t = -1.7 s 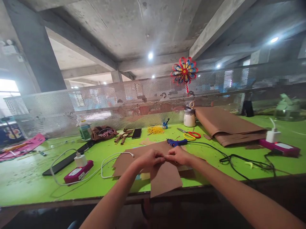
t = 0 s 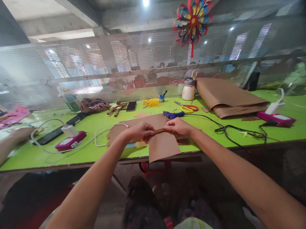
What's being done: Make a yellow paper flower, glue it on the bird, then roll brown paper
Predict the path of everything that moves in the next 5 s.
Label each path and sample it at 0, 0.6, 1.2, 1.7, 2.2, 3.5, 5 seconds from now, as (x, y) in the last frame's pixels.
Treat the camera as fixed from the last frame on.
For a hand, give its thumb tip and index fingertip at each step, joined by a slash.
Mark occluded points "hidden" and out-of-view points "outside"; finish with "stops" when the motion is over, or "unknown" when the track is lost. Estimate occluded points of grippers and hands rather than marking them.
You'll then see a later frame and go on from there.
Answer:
small brown paper sheet with pleated edge: (163, 144) (163, 144) (166, 137) (161, 137) (150, 128) (162, 143) (161, 142)
left hand: (156, 134)/(153, 139) (157, 131)/(151, 137) (155, 128)/(152, 133) (151, 130)/(152, 132) (151, 123)/(153, 127) (157, 133)/(156, 133) (153, 135)/(157, 135)
right hand: (164, 129)/(168, 133) (164, 127)/(168, 130) (167, 119)/(171, 123) (165, 126)/(155, 118) (159, 122)/(155, 123) (161, 133)/(160, 133) (167, 133)/(166, 134)

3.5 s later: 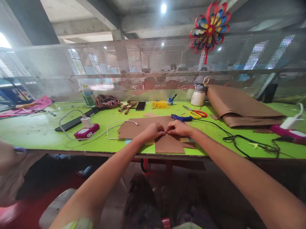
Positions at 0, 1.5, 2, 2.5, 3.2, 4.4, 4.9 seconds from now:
small brown paper sheet with pleated edge: (168, 143) (167, 142) (164, 140) (166, 142) (168, 142) (170, 136) (159, 140)
left hand: (165, 133)/(164, 133) (160, 134)/(165, 135) (166, 126)/(162, 131) (167, 131)/(163, 136) (168, 130)/(168, 133) (162, 128)/(156, 133) (162, 136)/(166, 141)
right hand: (168, 134)/(167, 133) (175, 134)/(173, 135) (174, 132)/(172, 132) (173, 133)/(173, 134) (169, 129)/(172, 131) (177, 120)/(174, 124) (171, 136)/(165, 133)

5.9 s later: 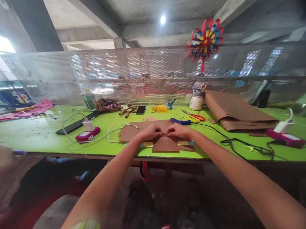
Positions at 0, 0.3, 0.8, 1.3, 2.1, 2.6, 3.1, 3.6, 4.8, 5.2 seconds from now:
left hand: (162, 134)/(162, 136) (162, 135)/(162, 135) (166, 136)/(165, 137) (161, 136)/(164, 136) (157, 137)/(160, 139) (155, 133)/(158, 134) (167, 131)/(162, 137) (164, 131)/(161, 134) (163, 134)/(160, 137) (163, 135)/(162, 137)
right hand: (168, 136)/(167, 136) (169, 136)/(168, 136) (169, 137)/(169, 137) (174, 136)/(170, 137) (174, 138)/(171, 138) (173, 138)/(170, 139) (172, 134)/(171, 134) (170, 132)/(170, 132) (169, 133)/(170, 137) (168, 135)/(167, 136)

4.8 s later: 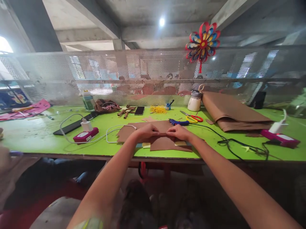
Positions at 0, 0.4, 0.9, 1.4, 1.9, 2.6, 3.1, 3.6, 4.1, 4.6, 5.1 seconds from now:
small brown paper sheet with pleated edge: (163, 142) (162, 143) (162, 143) (161, 144) (164, 143) (167, 141) (169, 138) (164, 132) (167, 135) (164, 141) (164, 142)
left hand: (161, 134)/(158, 137) (161, 136)/(160, 137) (159, 136)/(158, 137) (162, 136)/(160, 137) (161, 135)/(158, 137) (163, 135)/(162, 137) (162, 133)/(163, 134) (162, 138)/(167, 141) (161, 138)/(167, 140) (161, 125)/(162, 128) (163, 135)/(161, 135)
right hand: (167, 134)/(168, 137) (166, 135)/(165, 136) (167, 135)/(167, 137) (166, 136)/(170, 139) (168, 132)/(170, 135) (170, 130)/(173, 134) (172, 126)/(167, 127) (169, 136)/(168, 134) (168, 138)/(166, 137) (167, 135)/(167, 137) (166, 137)/(165, 136)

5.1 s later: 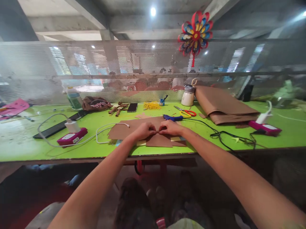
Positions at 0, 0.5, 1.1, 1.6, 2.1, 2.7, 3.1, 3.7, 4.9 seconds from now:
left hand: (157, 133)/(156, 133) (157, 133)/(156, 133) (156, 133)/(157, 133) (152, 135)/(157, 134) (156, 133)/(156, 134) (157, 134)/(155, 133) (154, 133)/(156, 133) (149, 134)/(151, 134) (159, 130)/(158, 134)
right hand: (160, 134)/(160, 133) (161, 133)/(161, 133) (162, 133)/(162, 133) (162, 134)/(163, 134) (160, 133)/(162, 133) (160, 133)/(163, 133) (163, 133)/(164, 134) (166, 133)/(166, 134) (165, 132)/(162, 133)

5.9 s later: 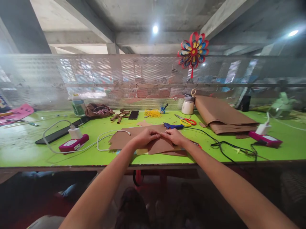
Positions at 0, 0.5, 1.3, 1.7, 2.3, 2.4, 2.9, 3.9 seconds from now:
small brown paper sheet with pleated edge: (161, 145) (160, 145) (161, 146) (161, 146) (160, 143) (160, 143) (161, 137) (156, 143)
left hand: (161, 136)/(162, 138) (161, 137)/(160, 139) (159, 139)/(158, 141) (157, 139)/(156, 141) (156, 135)/(152, 139) (155, 135)/(152, 139) (156, 134)/(157, 135) (152, 127)/(154, 130)
right hand: (161, 134)/(167, 139) (162, 134)/(165, 139) (163, 137)/(164, 140) (163, 136)/(165, 140) (164, 133)/(167, 137) (165, 133)/(168, 137) (166, 135)/(161, 129) (161, 141)/(161, 142)

